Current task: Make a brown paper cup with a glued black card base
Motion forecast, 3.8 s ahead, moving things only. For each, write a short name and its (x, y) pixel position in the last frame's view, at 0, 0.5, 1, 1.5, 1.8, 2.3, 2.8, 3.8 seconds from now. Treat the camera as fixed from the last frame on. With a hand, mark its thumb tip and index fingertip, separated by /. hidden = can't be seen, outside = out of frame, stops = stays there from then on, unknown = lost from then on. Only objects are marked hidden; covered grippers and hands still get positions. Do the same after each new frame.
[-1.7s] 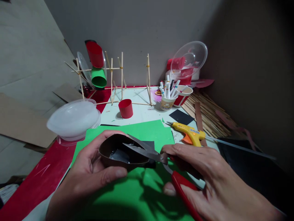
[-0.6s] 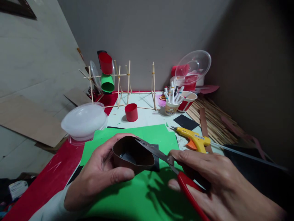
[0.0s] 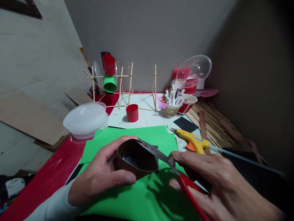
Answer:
brown paper cup: (136, 158) (136, 165) (134, 169) (134, 170) (135, 173) (135, 175) (133, 169) (132, 153)
red-handled scissors: (176, 170) (177, 170) (180, 173) (179, 172) (180, 175) (178, 173) (179, 172) (179, 165)
left hand: (138, 173)/(140, 140) (138, 180)/(142, 143) (135, 190)/(147, 149) (137, 194)/(147, 150) (135, 199)/(150, 156) (135, 206)/(151, 161) (123, 191)/(145, 148) (137, 169)/(136, 135)
right hand: (178, 175)/(168, 162) (175, 178)/(175, 174) (182, 178)/(172, 171) (174, 179)/(172, 170) (181, 180)/(169, 167) (172, 180)/(169, 165) (179, 177)/(174, 171) (175, 171)/(178, 169)

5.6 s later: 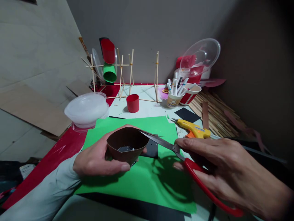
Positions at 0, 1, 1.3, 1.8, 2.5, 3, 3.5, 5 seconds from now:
brown paper cup: (127, 147) (130, 151) (129, 152) (130, 154) (131, 158) (141, 146) (135, 147) (136, 157)
red-handled scissors: (183, 158) (183, 160) (183, 161) (181, 159) (182, 165) (182, 155) (178, 156) hidden
left hand: (131, 170)/(143, 143) (130, 181)/(148, 142) (124, 185)/(147, 144) (128, 184)/(147, 144) (122, 196)/(148, 156) (142, 170)/(141, 128) (145, 165)/(143, 131) (141, 179)/(149, 144)

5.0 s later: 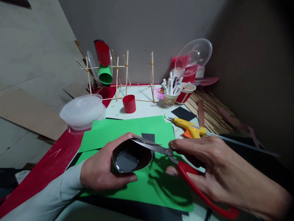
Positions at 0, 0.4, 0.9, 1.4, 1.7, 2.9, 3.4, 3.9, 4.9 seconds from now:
brown paper cup: (132, 157) (130, 157) (132, 161) (135, 158) (136, 139) (130, 143) (130, 145) (131, 148) (131, 153)
red-handled scissors: hidden (176, 160) (175, 163) (177, 160) (176, 151) (171, 155) (173, 156) (170, 154) (172, 157)
left hand: (137, 179)/(144, 144) (134, 184)/(145, 148) (133, 190)/(146, 156) (126, 189)/(143, 146) (133, 155)/(136, 124) (137, 159)/(138, 132) (139, 159)/(139, 132) (140, 168)/(140, 138) (136, 177)/(140, 145)

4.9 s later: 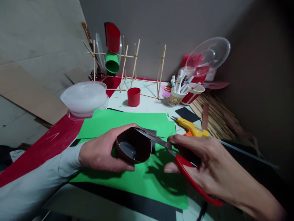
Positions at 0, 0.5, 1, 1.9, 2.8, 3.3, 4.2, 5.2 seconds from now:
brown paper cup: (133, 146) (132, 149) (139, 131) (134, 133) (135, 138) (133, 139) (130, 143) (133, 143)
red-handled scissors: (175, 155) (176, 158) (176, 147) (174, 149) (176, 152) (177, 153) (174, 155) (173, 153)
left hand: (135, 169)/(142, 139) (134, 178)/(146, 145) (136, 151)/(141, 114) (138, 155)/(141, 119) (139, 161)/(143, 126) (135, 165)/(142, 129) (126, 171)/(145, 134) (126, 162)/(145, 138)
right hand: (162, 166)/(174, 159) (163, 166)/(174, 163) (163, 150)/(177, 156) (160, 158)/(174, 158) (162, 159)/(173, 158) (165, 160)/(174, 158) (165, 157)/(175, 161) (161, 160)/(169, 158)

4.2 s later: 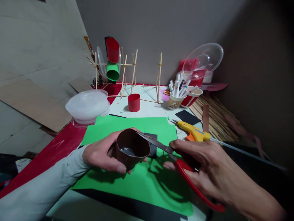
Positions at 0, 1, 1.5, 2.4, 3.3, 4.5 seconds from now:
brown paper cup: (131, 149) (133, 148) (134, 148) (135, 145) (128, 142) (133, 141)
red-handled scissors: (175, 158) (174, 157) (173, 158) (170, 153) (191, 137) (180, 159)
left hand: (127, 175)/(145, 138) (127, 166)/(145, 143) (125, 169)/(146, 143) (139, 168)/(149, 135) (122, 151)/(145, 132) (140, 164)/(145, 129)
right hand: (166, 161)/(176, 165) (162, 164)/(170, 162) (163, 160)/(173, 164) (158, 162)/(169, 159) (173, 139)/(183, 141) (164, 171)/(175, 165)

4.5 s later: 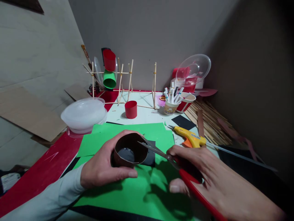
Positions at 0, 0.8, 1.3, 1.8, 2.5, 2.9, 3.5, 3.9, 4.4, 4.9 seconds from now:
brown paper cup: (130, 151) (136, 163) (134, 164) (134, 165) (133, 167) (134, 153) (134, 152) (133, 156) (133, 157) (128, 146)
red-handled scissors: (178, 168) (171, 167) (172, 167) (172, 168) (173, 172) (174, 164) (172, 163) (173, 166) (173, 168) (181, 151)
left hand: (138, 176)/(142, 138) (146, 198)/(148, 152) (138, 199)/(147, 153) unknown
right hand: (162, 181)/(174, 173) (157, 182)/(168, 173) (157, 179)/(166, 170) (156, 182)/(169, 176) (159, 184)/(171, 179) (159, 169)/(169, 168) (158, 173)/(166, 164) (158, 177)/(169, 169) (160, 174)/(169, 171) (167, 153)/(181, 160)

